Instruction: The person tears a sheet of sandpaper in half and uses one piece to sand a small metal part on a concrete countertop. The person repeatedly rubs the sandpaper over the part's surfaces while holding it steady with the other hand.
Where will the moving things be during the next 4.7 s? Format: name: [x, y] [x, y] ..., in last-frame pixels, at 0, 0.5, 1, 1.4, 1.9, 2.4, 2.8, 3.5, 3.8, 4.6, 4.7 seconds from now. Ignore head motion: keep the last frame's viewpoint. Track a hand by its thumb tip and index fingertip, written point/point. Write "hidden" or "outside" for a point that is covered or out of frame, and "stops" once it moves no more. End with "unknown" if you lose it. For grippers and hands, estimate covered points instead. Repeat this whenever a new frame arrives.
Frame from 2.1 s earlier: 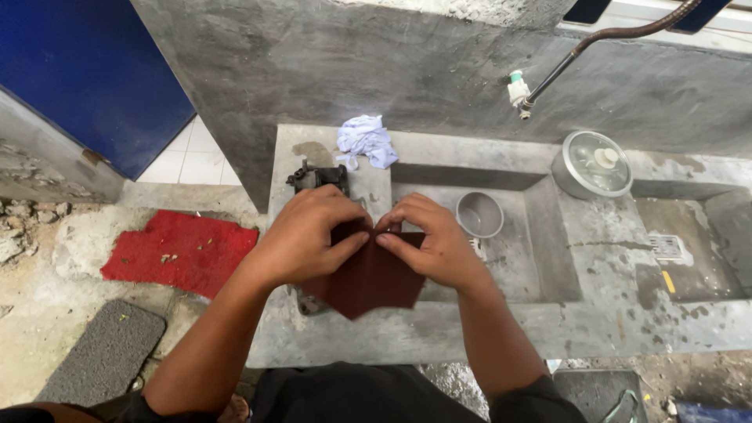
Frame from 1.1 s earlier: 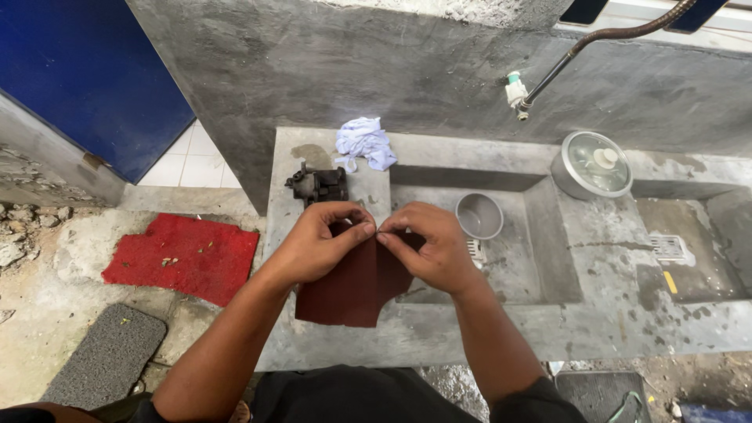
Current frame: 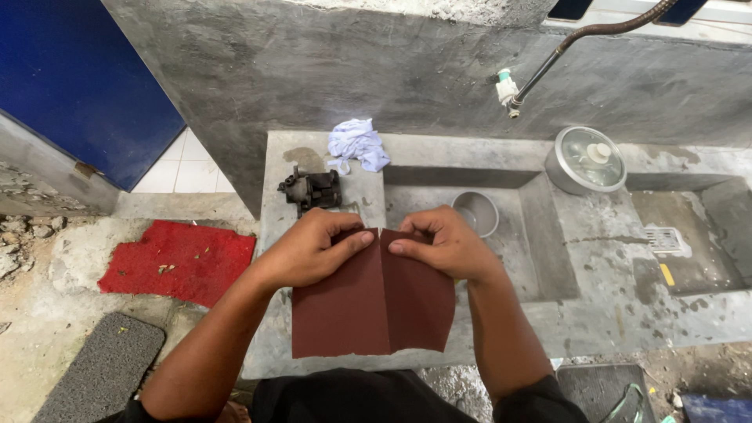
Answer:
dark red sandpaper piece: [417, 296] [423, 303] [403, 273] [402, 225] [391, 209] [432, 191] [400, 283] [434, 254] [391, 202] [391, 222] [394, 222]
dark red sandpaper piece: [340, 303] [344, 308] [324, 298] [329, 243] [318, 219] [261, 192] [208, 191] [320, 170] stops
left hand: [373, 234]/[364, 247] [373, 245]/[363, 254] [349, 233]/[336, 234] [310, 206]/[307, 193] [269, 185]/[287, 196] [206, 168]/[223, 176] [175, 190]/[176, 189] [363, 163]/[349, 151] [373, 213]/[376, 206] [371, 228]/[366, 210] [379, 231]/[368, 209]
right hand: [398, 244]/[408, 247] [399, 252]/[405, 255] [418, 243]/[414, 234] [415, 204]/[406, 195] [413, 183]/[404, 181] [457, 172]/[444, 174] [425, 268]/[419, 265] [459, 246]/[452, 244] [418, 199]/[415, 192] [395, 237]/[398, 208] [402, 235]/[400, 212]

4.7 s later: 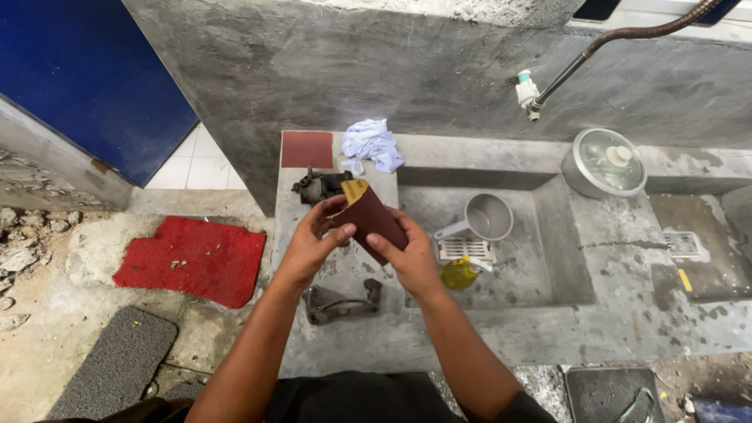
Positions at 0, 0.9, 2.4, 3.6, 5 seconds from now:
dark red sandpaper piece: [369, 220] [389, 232] [408, 263] [418, 289] [395, 270]
left hand: [349, 228]/[344, 202] [362, 233]/[363, 223] [385, 268]/[395, 262] [398, 282]/[400, 285] [374, 268]/[376, 268]
right hand: [373, 236]/[377, 210] [414, 228]/[407, 214] [400, 268]/[406, 233] [437, 267]/[434, 255] [409, 295]/[412, 294]

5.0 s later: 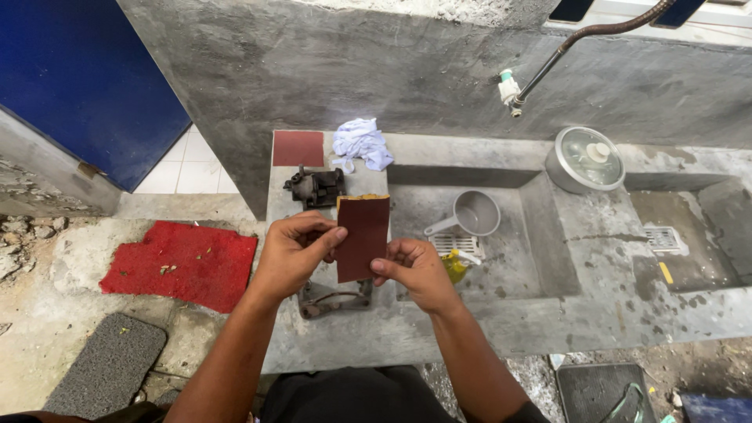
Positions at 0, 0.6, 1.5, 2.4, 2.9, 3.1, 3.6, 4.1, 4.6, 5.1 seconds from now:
dark red sandpaper piece: [363, 239] [371, 239] [373, 222] [370, 214] [363, 207] [369, 206] [383, 187] [385, 151] [379, 154] [371, 171]
left hand: [341, 234]/[344, 235] [351, 234]/[349, 236] [350, 217]/[356, 216] [353, 209]/[349, 213] [345, 200]/[344, 202] [348, 197]/[348, 198] [364, 180]/[362, 179] [364, 148]/[366, 145] [361, 156]/[362, 155] [351, 169]/[354, 163]
right hand: [376, 264]/[380, 263] [386, 262]/[385, 262] [389, 228]/[402, 223] [394, 195]/[394, 191] [385, 204]/[389, 203] [393, 204]/[396, 202] [404, 197]/[406, 196] [405, 170]/[406, 170] [394, 156]/[392, 150] [383, 168]/[383, 159]

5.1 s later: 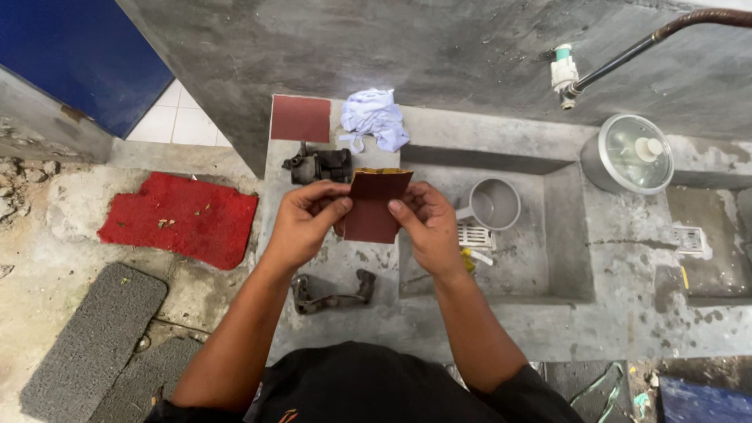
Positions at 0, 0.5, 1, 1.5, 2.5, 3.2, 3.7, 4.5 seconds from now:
dark red sandpaper piece: [376, 206] [357, 256] [342, 282] [348, 314] [334, 367] [351, 351] [348, 335] [285, 336]
left hand: [349, 202]/[355, 192] [325, 236]/[340, 235] [309, 256]/[336, 254] [319, 299]/[335, 300] [322, 341]/[329, 354] [339, 320]/[332, 328] [340, 312]/[344, 321] [283, 317]/[286, 310]
right hand: [393, 203]/[394, 190] [384, 252]/[382, 245] [363, 289]/[375, 278] [369, 305]/[369, 294] [351, 343]/[352, 342] [373, 322]/[374, 322] [367, 311]/[371, 315] [463, 320]/[477, 310]

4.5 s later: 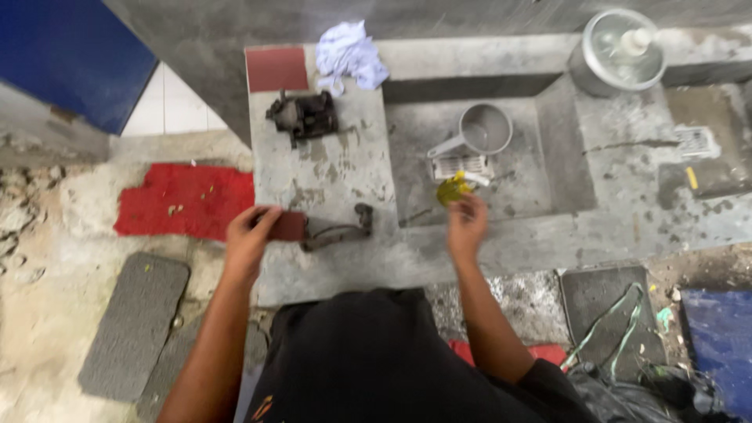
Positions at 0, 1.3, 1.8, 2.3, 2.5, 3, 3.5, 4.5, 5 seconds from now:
dark red sandpaper piece: [286, 226] [375, 201] hidden hidden hidden hidden hidden hidden hidden
metal brake caliper bracket: [337, 233] [319, 218] [310, 205] stops
left hand: [279, 206]/[282, 204] [346, 219]/[328, 208] [327, 177]/[319, 190] [331, 181]/[322, 195] [330, 181]/[320, 195] [328, 183]/[317, 197] [322, 185]/[312, 198] [326, 187]/[315, 200] [327, 189]/[317, 202]
right hand: [451, 198]/[463, 187] [375, 204]/[378, 191] [346, 195]/[349, 176] [352, 192]/[350, 176] [351, 194]/[351, 177] [349, 194]/[348, 177] [340, 198]/[340, 179] [345, 199]/[344, 182] [345, 200]/[346, 182]

